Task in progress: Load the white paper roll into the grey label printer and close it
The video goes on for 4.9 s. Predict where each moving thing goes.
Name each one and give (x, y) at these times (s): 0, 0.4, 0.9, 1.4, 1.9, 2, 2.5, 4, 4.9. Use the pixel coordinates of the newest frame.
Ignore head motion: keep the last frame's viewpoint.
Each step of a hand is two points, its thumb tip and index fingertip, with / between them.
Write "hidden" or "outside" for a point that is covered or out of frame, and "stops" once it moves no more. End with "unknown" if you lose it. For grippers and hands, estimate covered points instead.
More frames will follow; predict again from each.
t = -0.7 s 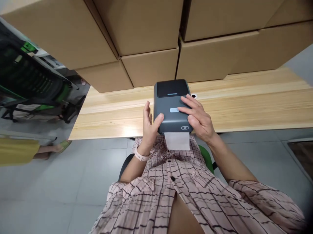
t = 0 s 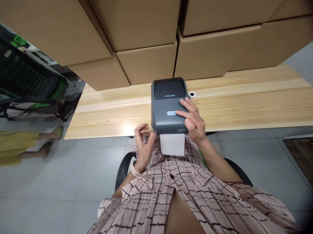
grey label printer with hinged lid: (170, 107) (170, 107) (170, 107) (171, 107) (173, 98) (172, 92) (168, 84) (169, 81) (169, 81)
large white label roll: hidden hidden hidden hidden hidden (169, 102) (169, 102) (223, 98) (218, 93)
left hand: (155, 131)/(149, 123) (175, 148)/(174, 151) (144, 127)/(149, 126) (157, 130)/(149, 112) (142, 113)/(136, 91) (142, 97)/(135, 77) (157, 104)/(151, 93) (157, 109)/(153, 90) (157, 108)/(152, 90)
right hand: (186, 119)/(173, 113) (185, 119)/(173, 112) (175, 118)/(169, 116) (192, 123)/(191, 102) (203, 105)/(190, 74) (211, 70)/(194, 41) outside (214, 105)/(228, 74) (189, 102)/(191, 98)

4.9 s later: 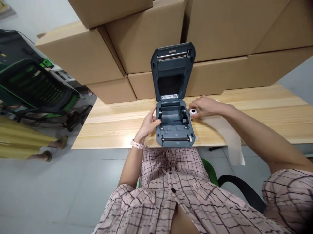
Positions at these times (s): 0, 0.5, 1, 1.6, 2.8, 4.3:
small white paper roll: (193, 113) (176, 123) (175, 123) (174, 127) (173, 124) (172, 123)
left hand: (161, 122)/(157, 105) (164, 121)/(157, 105) (164, 119)/(159, 106) (161, 121)/(157, 106) (164, 119)/(158, 106) (171, 131)/(161, 113)
right hand: (191, 116)/(193, 113) (169, 122)/(172, 119) (173, 132)/(163, 114) (174, 132)/(164, 127) (173, 127)/(168, 126) (178, 155)/(169, 140)

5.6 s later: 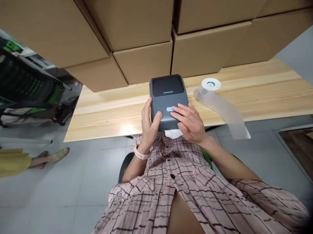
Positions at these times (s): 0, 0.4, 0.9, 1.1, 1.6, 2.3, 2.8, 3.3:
grey label printer with hinged lid: (169, 103) (169, 103) (169, 103) (169, 103) (170, 98) (167, 78) stops
small white paper roll: hidden hidden hidden hidden hidden (168, 106) (169, 104) (204, 95)
left hand: (160, 112)/(152, 97) (152, 122)/(152, 115) (180, 130)/(181, 142) (168, 135)/(169, 146) (140, 101)/(149, 90) (160, 102)/(153, 89) (159, 101)/(153, 86) (157, 100)/(154, 88)
right hand: (179, 122)/(169, 113) (182, 122)/(174, 108) (180, 121)/(172, 109) (171, 119)/(168, 110) (193, 113)/(192, 79) (184, 33)/(183, 31) (165, 109)/(160, 105) (204, 98)/(196, 95)

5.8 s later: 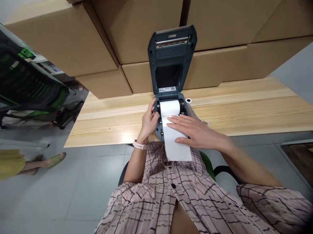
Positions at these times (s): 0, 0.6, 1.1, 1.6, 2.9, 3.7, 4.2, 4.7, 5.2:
grey label printer with hinged lid: (171, 91) (171, 91) (171, 91) (171, 91) (174, 113) (174, 113) (174, 113) (174, 114) (176, 111)
left hand: (161, 111)/(158, 97) (160, 110)/(157, 100) (180, 141)/(180, 126) (171, 149)/(179, 141) (158, 143)/(158, 141) (144, 133)/(149, 134) (161, 135)/(154, 118) (160, 136)/(154, 122) (147, 131)/(152, 114)
right hand: (175, 142)/(165, 126) (171, 146)/(163, 128) (191, 124)/(185, 122) (221, 23)/(179, 33) (193, 128)/(179, 122) (174, 127)/(170, 124) (196, 130)/(193, 111) (197, 130)/(192, 115) (204, 125)/(195, 104)

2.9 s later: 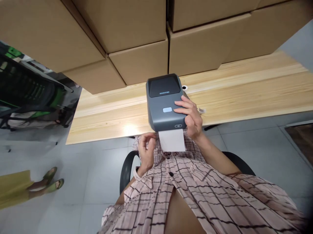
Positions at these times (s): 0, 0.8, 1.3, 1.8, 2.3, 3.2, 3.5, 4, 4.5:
grey label printer with hinged lid: (166, 104) (166, 104) (166, 104) (167, 105) (167, 101) (163, 80) stops
large white label roll: hidden hidden hidden hidden hidden (161, 99) (164, 101) (236, 83) (208, 84)
left hand: (152, 135)/(154, 133) (137, 126)/(143, 127) (154, 127)/(146, 110) (153, 128)/(147, 114) (139, 124)/(143, 106) (151, 106)/(150, 95) stops
right hand: (186, 118)/(172, 112) (167, 118)/(163, 115) (189, 119)/(186, 99) (191, 119)/(186, 104) (196, 114)/(188, 91) (161, 89)/(157, 83) (160, 109)/(154, 95) (238, 99)/(223, 73) (210, 92)/(205, 76)

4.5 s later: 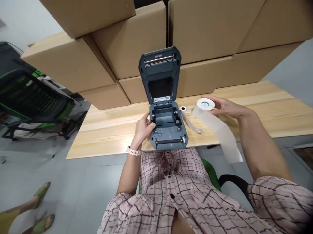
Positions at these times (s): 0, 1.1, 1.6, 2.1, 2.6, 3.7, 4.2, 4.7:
large white label roll: (204, 107) (196, 110) stops
small white paper roll: (183, 110) (162, 117) (165, 124) (162, 124) (163, 127) stops
left hand: (153, 124)/(152, 112) (154, 124)/(152, 112) (154, 124)/(152, 112) (154, 124)/(153, 112) (156, 122)/(152, 111) (158, 121)/(153, 109) (169, 143)/(151, 122) (169, 148)/(144, 126)
right hand: (207, 113)/(202, 98) (165, 122)/(166, 118) (169, 123)/(167, 125) (166, 132)/(162, 132) (177, 143)/(162, 139) (176, 147)/(162, 142) (201, 106)/(186, 91) (195, 67)/(165, 66)

